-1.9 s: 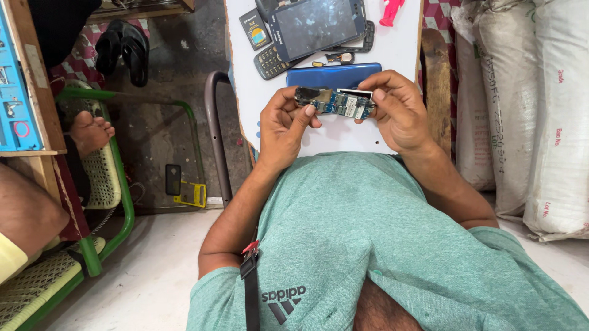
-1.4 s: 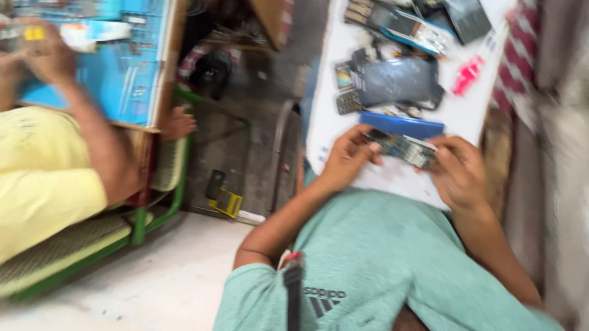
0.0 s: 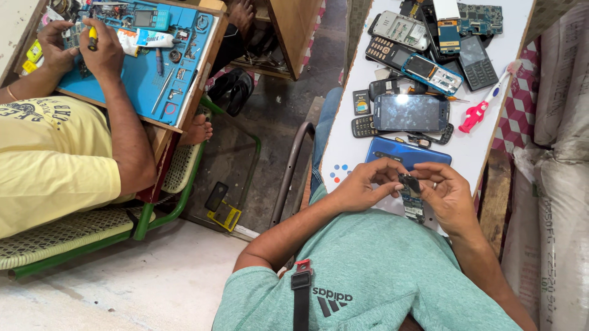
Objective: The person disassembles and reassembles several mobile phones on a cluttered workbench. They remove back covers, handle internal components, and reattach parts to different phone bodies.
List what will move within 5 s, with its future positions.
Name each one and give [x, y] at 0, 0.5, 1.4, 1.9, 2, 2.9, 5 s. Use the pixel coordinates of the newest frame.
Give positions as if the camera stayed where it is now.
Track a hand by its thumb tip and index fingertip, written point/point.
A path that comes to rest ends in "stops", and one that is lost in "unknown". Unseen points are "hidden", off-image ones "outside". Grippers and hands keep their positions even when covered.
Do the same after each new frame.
blue phone circuit board with small screen and white keypad: [412, 197] [411, 195] [398, 179] [386, 160] [386, 160] [389, 162] [446, 174]
left hand: [400, 188]/[405, 174] [399, 187]/[404, 174] [396, 176]/[393, 162] [381, 155]/[378, 147] [382, 156]/[377, 148] [382, 156]/[379, 148] [459, 39]/[418, 37]
right hand: [419, 185]/[418, 166] [417, 187]/[411, 178] [406, 178]/[416, 149] [408, 182]/[410, 175] [403, 186]/[405, 179] [410, 185]/[404, 176] [446, 187]/[455, 174]

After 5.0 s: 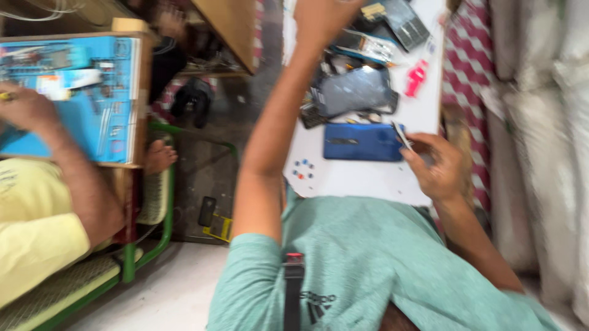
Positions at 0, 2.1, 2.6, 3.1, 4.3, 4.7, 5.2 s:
blue phone circuit board with small screen and white keypad: [403, 139] [413, 119] [437, 113] [383, 113] [368, 112] [374, 111] [379, 112]
black keypad phone body with teal board and white-backed screen: [371, 11] hidden [298, 103] [325, 126] [367, 148] [369, 148] [369, 136]
right hand: [406, 152]/[411, 136] [418, 134]/[416, 120] [461, 111]/[437, 112] [386, 128]/[396, 113] [377, 136]/[389, 109] [381, 142]/[403, 109] [389, 151]/[389, 132]

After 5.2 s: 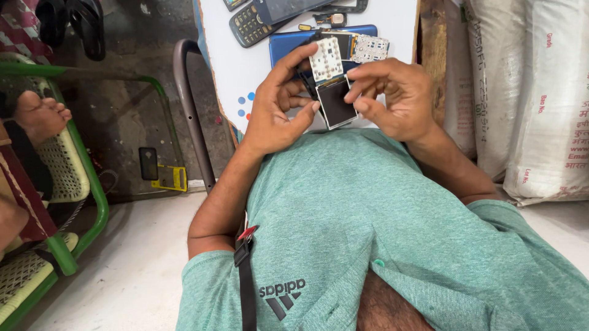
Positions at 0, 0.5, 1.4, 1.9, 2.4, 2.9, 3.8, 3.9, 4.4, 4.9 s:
black keypad phone body with teal board and white-backed screen: [329, 83] [320, 66] [318, 73] [322, 78] [329, 89] [326, 89] [319, 79] [318, 80] [317, 80] [326, 77]
left hand: [314, 106]/[307, 49] [305, 91]/[277, 33] [301, 86]/[287, 38] [304, 87]/[295, 40] [307, 95]/[300, 47] [306, 95]/[300, 48] [302, 84]/[293, 44] [304, 84]/[293, 44] [304, 82]/[291, 41] [303, 80]/[290, 54]
right hand: [356, 101]/[354, 74] [321, 105]/[330, 62] [328, 103]/[324, 72] [330, 103]/[331, 72] [336, 112]/[333, 77] [332, 114]/[329, 80] [323, 106]/[322, 72] [323, 107]/[322, 72] [319, 115]/[327, 70] [348, 98]/[356, 57]

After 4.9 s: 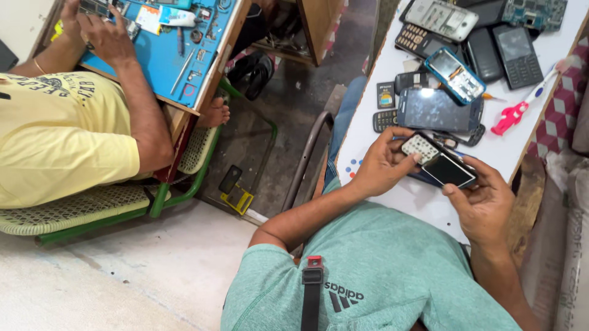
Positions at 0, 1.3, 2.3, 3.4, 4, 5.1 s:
black keypad phone body with teal board and white-backed screen: [436, 162] [443, 175] [447, 157] [454, 181] [447, 182] [443, 167]
left hand: [418, 156]/[416, 136] [424, 178]/[434, 173] [429, 173]/[440, 155] [430, 191]/[444, 172] [426, 194]/[443, 175] [416, 170]/[422, 159]
right hand: [447, 185]/[467, 159] [468, 178]/[485, 159] [458, 167]/[491, 144] [496, 184]/[490, 174] [479, 177]/[491, 168] [463, 178]/[478, 175]

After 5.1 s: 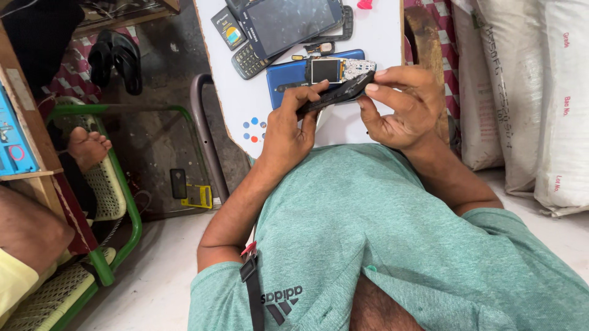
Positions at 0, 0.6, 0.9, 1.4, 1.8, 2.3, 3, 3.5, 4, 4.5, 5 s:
black keypad phone body with teal board and white-backed screen: [336, 95] [341, 100] [338, 96] [341, 95] [339, 98] [343, 101] [344, 95] [342, 100] [340, 88] [342, 88] [347, 91]
left hand: [315, 108]/[312, 95] [314, 112]/[313, 99] [319, 111]/[315, 99] [321, 110]/[315, 102] [316, 110]/[311, 103] [325, 116]/[314, 108] [321, 106]/[325, 108] [322, 112]/[322, 106] [315, 104]/[319, 100] [325, 112]/[335, 99] [320, 110]/[330, 100]
right hand: [359, 98]/[371, 89] [360, 103]/[382, 99] [360, 93]/[383, 83] [360, 93]/[382, 77] [363, 95]/[383, 87] [367, 95]/[385, 83] [366, 95]/[379, 76] [373, 98]/[385, 88] [371, 81]/[377, 68] [371, 68]/[379, 67] [376, 80]/[385, 76]

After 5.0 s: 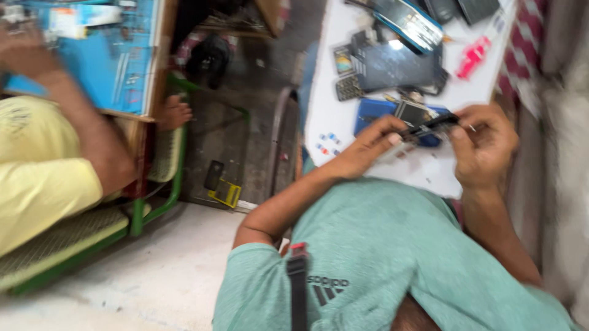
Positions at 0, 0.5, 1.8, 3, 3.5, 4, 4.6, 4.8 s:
black keypad phone body with teal board and white-backed screen: [425, 131] [408, 140] [409, 138] [399, 146] [412, 151] stops
left hand: [396, 138]/[405, 134] [399, 142]/[401, 140] [415, 159]/[416, 112] [394, 145]/[396, 134] [399, 145]/[410, 134] stops
right hand: [455, 128]/[463, 127] [428, 138]/[439, 134] [432, 140]/[436, 130] [420, 147]/[414, 137] [425, 147]/[421, 127] [425, 151]/[422, 127] [424, 149]/[427, 132] [425, 146]/[426, 134]

